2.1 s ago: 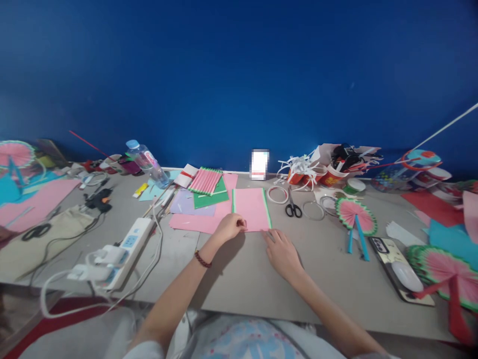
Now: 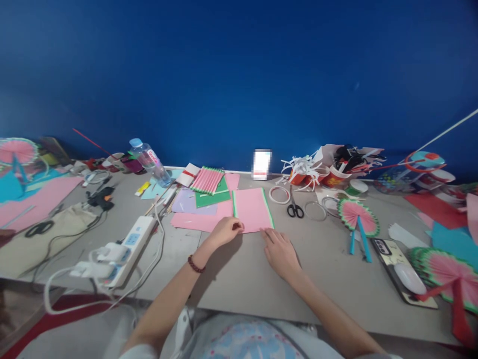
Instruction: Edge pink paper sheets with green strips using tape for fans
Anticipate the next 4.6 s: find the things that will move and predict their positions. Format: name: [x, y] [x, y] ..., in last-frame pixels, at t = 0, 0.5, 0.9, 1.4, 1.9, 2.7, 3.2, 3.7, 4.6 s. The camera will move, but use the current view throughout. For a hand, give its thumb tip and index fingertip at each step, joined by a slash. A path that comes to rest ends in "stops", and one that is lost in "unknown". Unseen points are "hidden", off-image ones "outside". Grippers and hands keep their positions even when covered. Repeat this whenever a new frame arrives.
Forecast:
right hand: [269, 244]/[260, 230] [268, 245]/[259, 232] [266, 244]/[259, 232] [266, 243]/[259, 232] [265, 242]/[257, 232] [265, 240]/[256, 232] [262, 243]/[254, 233] [260, 243]/[251, 231] [258, 245]/[248, 233]

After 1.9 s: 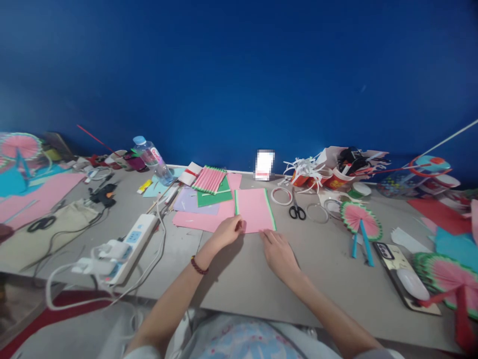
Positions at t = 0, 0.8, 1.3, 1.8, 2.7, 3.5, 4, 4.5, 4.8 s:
right hand: [267, 243]/[259, 233] [267, 241]/[258, 233] [263, 243]/[256, 233] [261, 244]/[253, 232] [260, 246]/[250, 233] [257, 244]/[248, 232] stops

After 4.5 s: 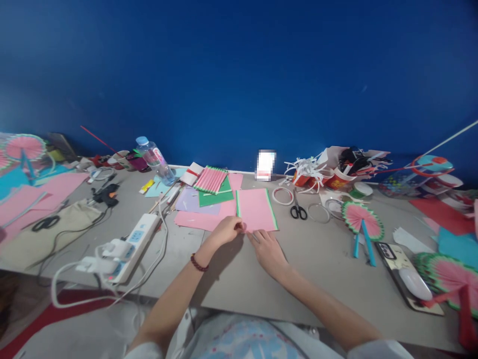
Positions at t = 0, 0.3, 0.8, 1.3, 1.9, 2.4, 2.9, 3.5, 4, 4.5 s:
pink paper sheet with green edges: [257, 209] [257, 210] [257, 210] [257, 210] [257, 210] [255, 210] [256, 210] [255, 210] [256, 211] [267, 235]
left hand: [241, 230]/[244, 232] [241, 230]/[243, 232] [241, 229]/[243, 231] [239, 230]/[243, 232] [239, 232]/[243, 235] [244, 253]/[249, 237] [245, 250]/[251, 232] [247, 253]/[251, 235] [244, 247]/[250, 235] [235, 231]/[240, 228]
right hand: [257, 245]/[247, 234] [257, 245]/[247, 234] [257, 246]/[245, 233] [256, 246]/[245, 234] [257, 245]/[248, 237] [265, 243]/[260, 231] [270, 246]/[267, 231] [270, 247]/[267, 231] [271, 244]/[269, 231] [262, 271]/[254, 261]

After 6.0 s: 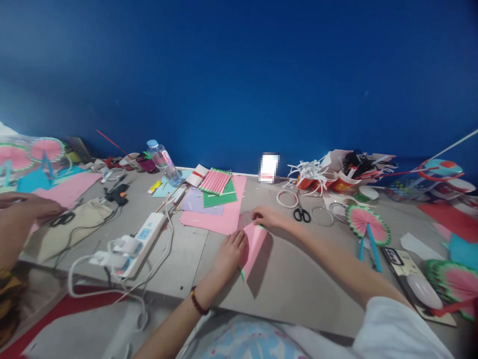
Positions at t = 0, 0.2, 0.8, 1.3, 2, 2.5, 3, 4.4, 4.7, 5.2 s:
pink paper sheet with green edges: [253, 248] [260, 259] [256, 220] [259, 198] [262, 212] stops
left hand: [241, 246]/[249, 237] [243, 246]/[249, 235] [243, 198]/[244, 201] [246, 221]/[248, 223] [261, 235]/[265, 234] [264, 227]/[265, 229] [273, 231]/[271, 229] stops
right hand: [255, 222]/[253, 222] [260, 227]/[259, 226] [273, 198]/[272, 200] [284, 224]/[277, 222] [280, 234]/[275, 235] [280, 228]/[278, 230] stops

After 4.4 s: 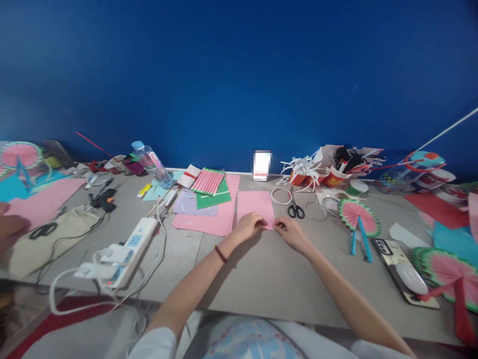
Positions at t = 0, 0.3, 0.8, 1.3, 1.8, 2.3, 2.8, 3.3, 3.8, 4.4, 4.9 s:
left hand: [266, 227]/[267, 226] [266, 227]/[266, 227] [266, 227]/[267, 227] [257, 226]/[258, 227] [255, 225]/[256, 226] [253, 225]/[256, 226] [253, 226]/[255, 227] [253, 226]/[255, 228] [257, 227]/[255, 228] [259, 227]/[256, 223] [246, 226]/[246, 227]
right hand: [275, 227]/[274, 229] [275, 227]/[274, 229] [275, 228]/[274, 230] [275, 227]/[273, 229] [271, 226]/[271, 228] [270, 225]/[272, 228] [270, 226]/[271, 228] [269, 232]/[268, 233] [269, 245]/[264, 232] [270, 245]/[265, 232] [269, 243]/[260, 230]

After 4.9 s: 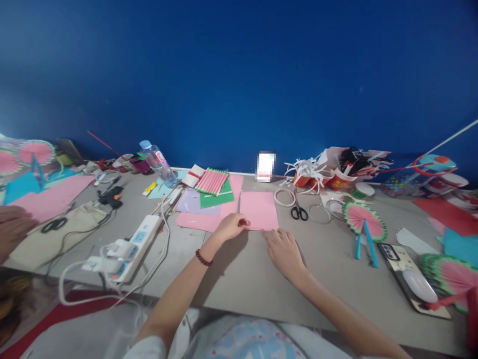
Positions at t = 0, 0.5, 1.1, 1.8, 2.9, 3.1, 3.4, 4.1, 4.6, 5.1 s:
right hand: [271, 244]/[263, 231] [269, 244]/[263, 231] [268, 246]/[259, 230] [271, 244]/[264, 232] [269, 245]/[261, 232] [268, 245]/[260, 232] [266, 245]/[258, 231] [262, 245]/[254, 232] [262, 244]/[254, 232] [261, 236]/[257, 231]

